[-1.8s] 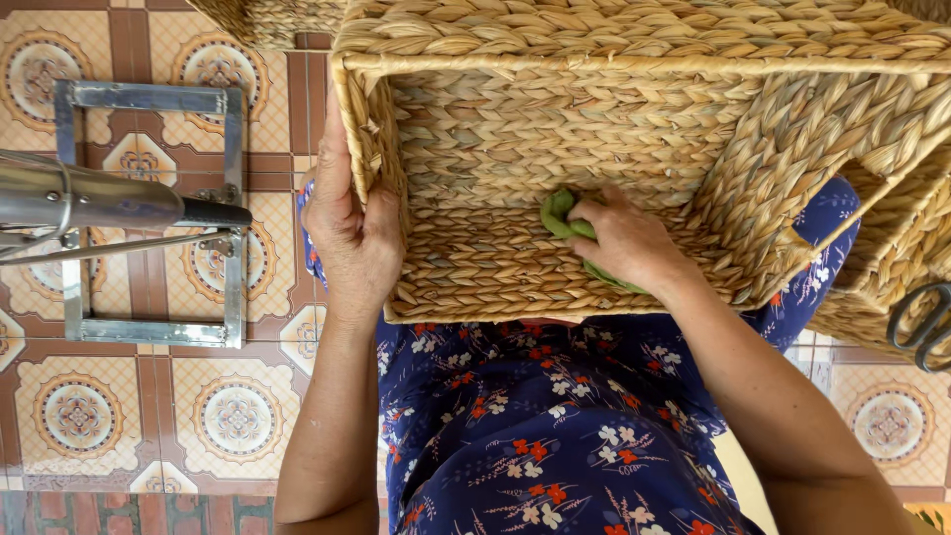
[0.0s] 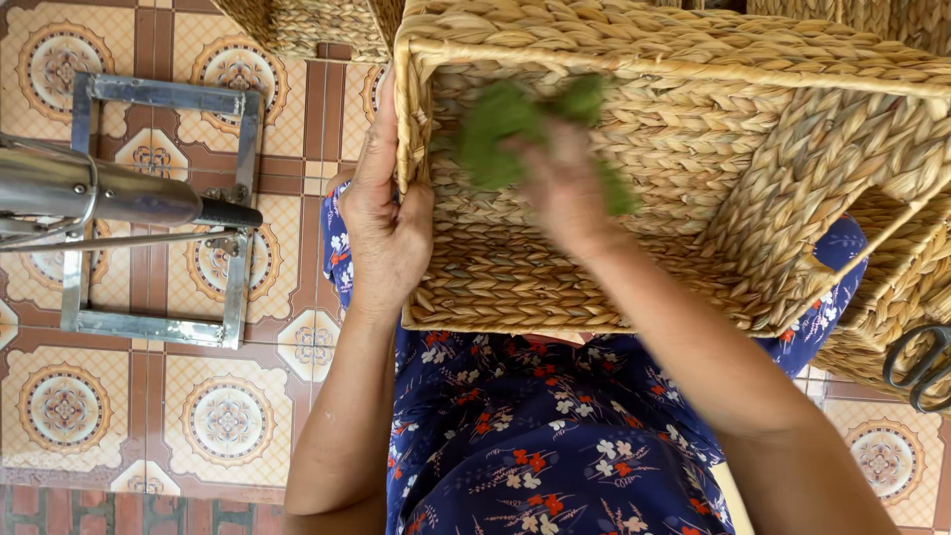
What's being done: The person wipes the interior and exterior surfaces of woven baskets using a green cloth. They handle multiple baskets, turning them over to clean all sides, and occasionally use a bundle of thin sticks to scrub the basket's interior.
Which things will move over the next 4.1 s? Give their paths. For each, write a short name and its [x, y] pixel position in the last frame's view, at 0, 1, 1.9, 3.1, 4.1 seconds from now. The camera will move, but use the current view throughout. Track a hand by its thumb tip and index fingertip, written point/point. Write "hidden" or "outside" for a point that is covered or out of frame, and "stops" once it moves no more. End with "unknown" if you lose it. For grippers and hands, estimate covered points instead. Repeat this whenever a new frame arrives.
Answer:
green cloth: [523, 137] [512, 194] [585, 193] [674, 123] [477, 150]
right hand: [530, 169]/[534, 135] [546, 208]/[518, 207] [604, 205]/[605, 183] [643, 146]/[694, 93] [506, 190]/[479, 173]

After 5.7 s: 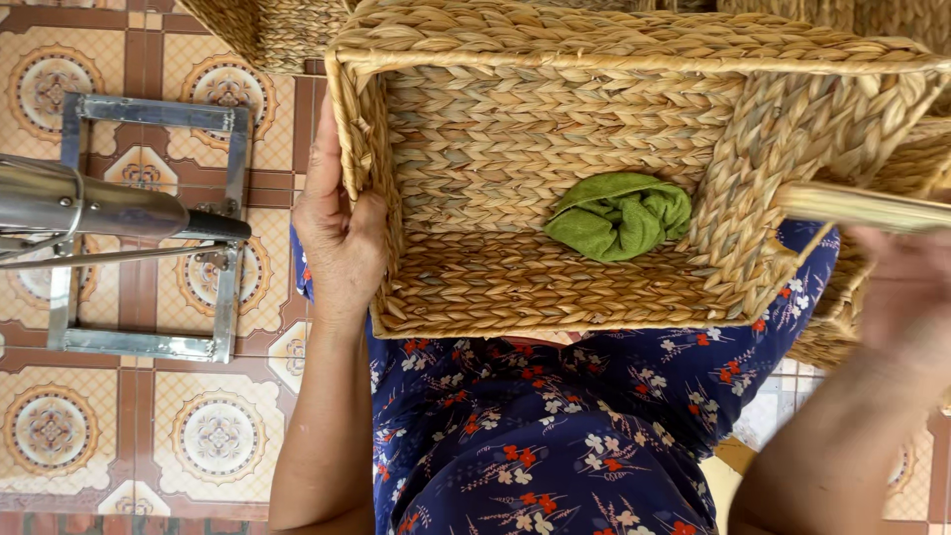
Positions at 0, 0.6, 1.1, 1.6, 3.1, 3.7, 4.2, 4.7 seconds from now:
large woven rectangular basket: [594, 171] [608, 169] [605, 170] [603, 172] [581, 167] [570, 166] [564, 174] [585, 167]
bundle of thin sticks: [869, 208] [761, 186] [739, 195] [708, 173] [580, 116] [674, 146] [640, 165] [700, 183]
left hand: [372, 194]/[339, 102] [383, 202]/[354, 103] [384, 201]/[354, 104] [392, 201]/[359, 100] [389, 202]/[361, 100] [393, 194]/[362, 101] stops
right hand: [895, 230]/[925, 213] [708, 184]/[740, 171] [699, 196]/[724, 188] [653, 164]/[676, 163] [530, 111]/[548, 101] [591, 142]/[612, 128] [561, 168]/[575, 153] [639, 173]/[654, 158]

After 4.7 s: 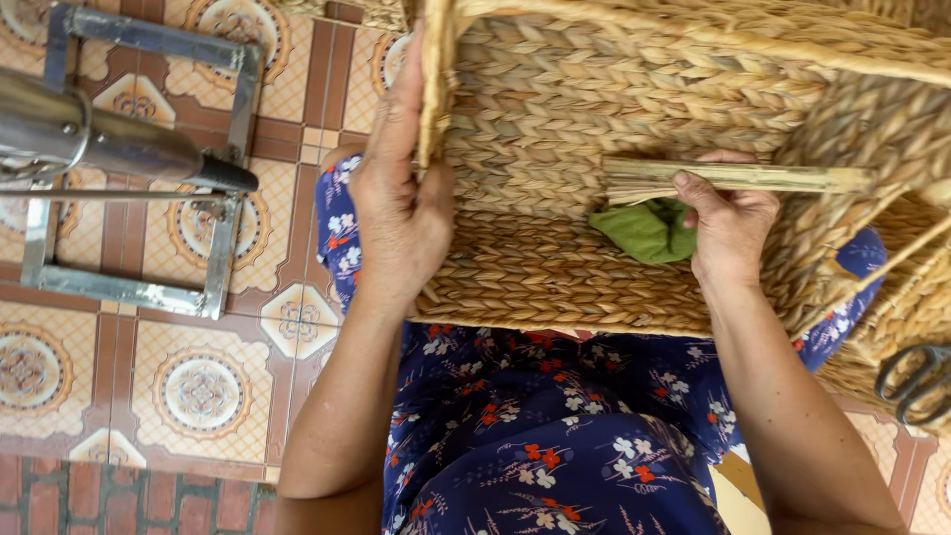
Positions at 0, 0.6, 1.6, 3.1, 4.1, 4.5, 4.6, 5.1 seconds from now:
large woven rectangular basket: [646, 156] [643, 164] [642, 152] [650, 152] [623, 155] [633, 164] [635, 160] [606, 139]
green cloth: [646, 230] [646, 230] [646, 230] [646, 230] [646, 230] [682, 220] [681, 221] [529, 151]
bundle of thin sticks: [731, 178] [833, 155] [785, 151] [792, 192] [789, 247] [810, 258] [813, 255] [697, 220]
left hand: [423, 166]/[413, 57] [420, 158]/[402, 62] [429, 158]/[418, 62] [429, 163]/[412, 58] [568, 160]/[610, 104] [634, 234]/[673, 205] [623, 213]/[654, 185] [500, 192]/[483, 148]
right hand: [678, 165]/[697, 150] [786, 120]/[808, 118] [774, 99]/[778, 97] [741, 164]/[744, 161] [757, 215]/[764, 217] [781, 217]/[787, 221] [785, 217]/[790, 223] [653, 206]/[654, 205]

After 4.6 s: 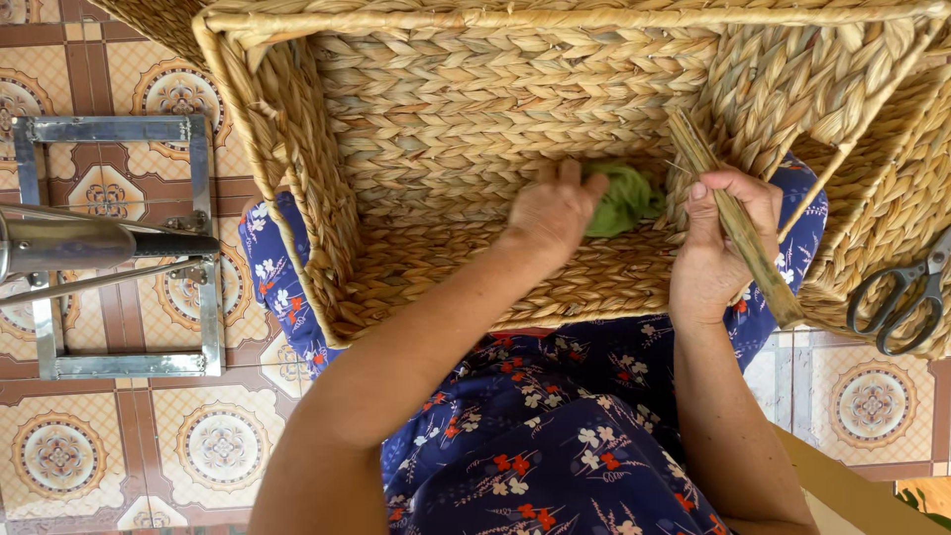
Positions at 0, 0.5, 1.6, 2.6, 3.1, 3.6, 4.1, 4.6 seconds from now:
large woven rectangular basket: [535, 156] [500, 142] [499, 156] [485, 152] [503, 135] [494, 138] [500, 133] [505, 123]
green cloth: [609, 201] [425, 173] [636, 77] [604, 66] [370, 141] [551, 182] [403, 220] [211, 284]
bundle of thin sticks: [733, 215] [611, 203] [719, 262] [719, 257] [714, 248] [718, 248] [714, 248] [721, 240]
left hand: [550, 205]/[576, 169] [408, 220]/[372, 184] [590, 136]/[664, 89] [558, 127]/[627, 86] [351, 181]/[374, 122] [567, 218]/[573, 218] [384, 229]/[393, 214] [126, 258]/[169, 230]
right hand: [696, 182]/[703, 186] [565, 198]/[565, 197] [688, 224]/[698, 227] [684, 222]/[693, 227] [679, 209]/[685, 217] [679, 209]/[686, 218] [676, 209]/[683, 215] [684, 211]/[687, 215]

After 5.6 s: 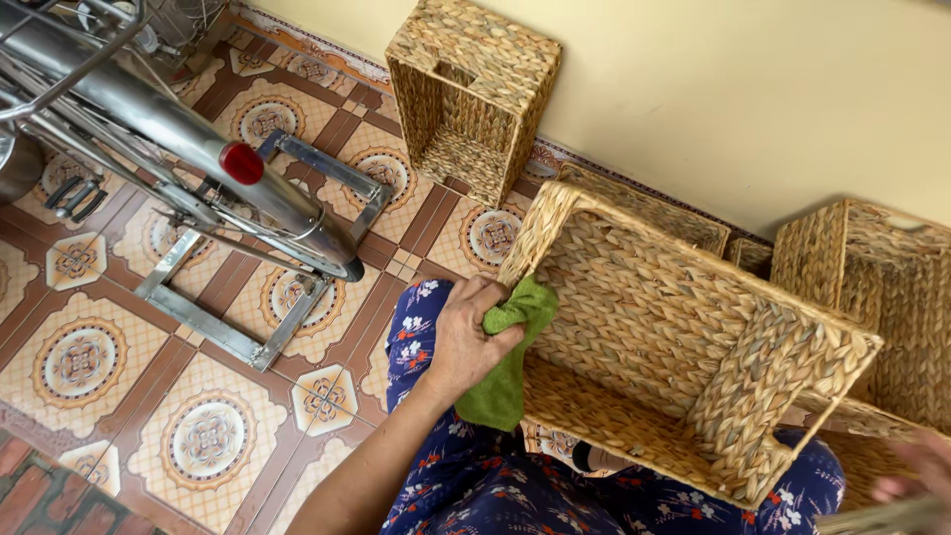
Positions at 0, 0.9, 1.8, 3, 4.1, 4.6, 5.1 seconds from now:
large woven rectangular basket: [661, 334] outside outside [529, 77] stops
green cloth: [505, 349] outside [382, 12] [630, 323] [669, 342] [735, 332] [663, 354]
bundle of thin sticks: [884, 517] [739, 34] [627, 46] [917, 516] outside stops
woven rectangular basket with handle slots: [654, 213] [654, 213] [654, 213] [654, 213] [654, 213] [659, 266] [696, 263]
left hand: [517, 330]/[505, 303] outside [377, 3]/outside [648, 309]/[653, 295] [678, 330]/[694, 295] [566, 258]/[553, 237] [607, 251]/[597, 244]
right hand: [881, 422]/[881, 411] [712, 47]/[754, 17] [608, 64]/[633, 40] [866, 482]/[889, 475] [682, 325]/[688, 317] [751, 329]/[766, 324] [655, 349]/[693, 305]

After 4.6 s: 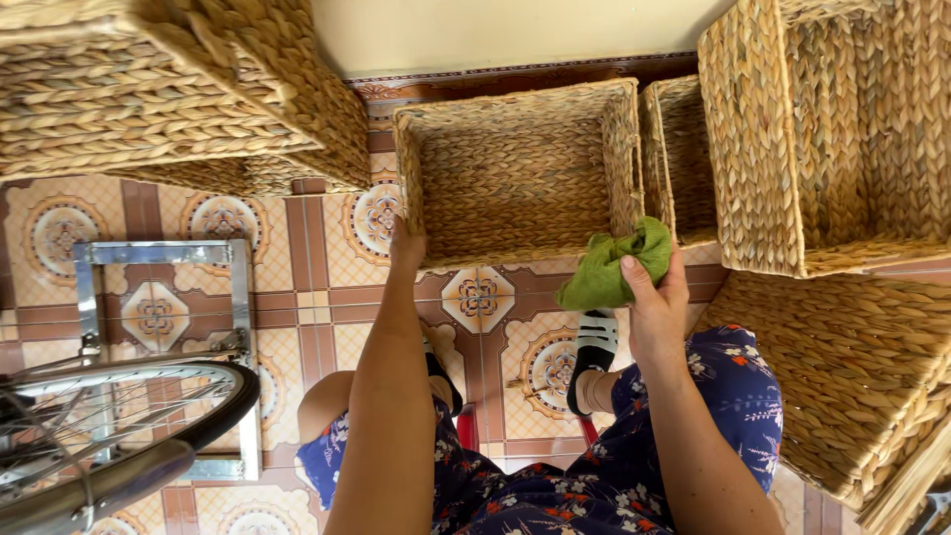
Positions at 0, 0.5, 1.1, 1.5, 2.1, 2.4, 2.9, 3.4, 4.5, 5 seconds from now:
green cloth: [614, 267] [549, 338] [649, 364] [742, 267] [901, 394] [730, 384] [719, 405] outside [617, 517] outside
woven rectangular basket with handle slots: [517, 174] [539, 166] [513, 226] [508, 164] [634, 272] [582, 329] [580, 328] [588, 352] [563, 343] [549, 354]
left hand: [420, 224]/[393, 206] [444, 209]/[430, 203] [310, 187]/[282, 155] [193, 323]/[253, 288] [213, 524]/[259, 425] [364, 434]/[388, 433] [391, 445]/[417, 420] [337, 455]/[414, 403] [386, 419]/[409, 382] [413, 460]/[415, 419]
right hand: [628, 261]/[647, 229] [539, 333]/[554, 254] [662, 330]/[637, 262] [756, 177]/[720, 140] [888, 289]/[815, 253] [722, 340]/[672, 341] [700, 361]/[681, 327] outside [615, 534]/[597, 515] outside

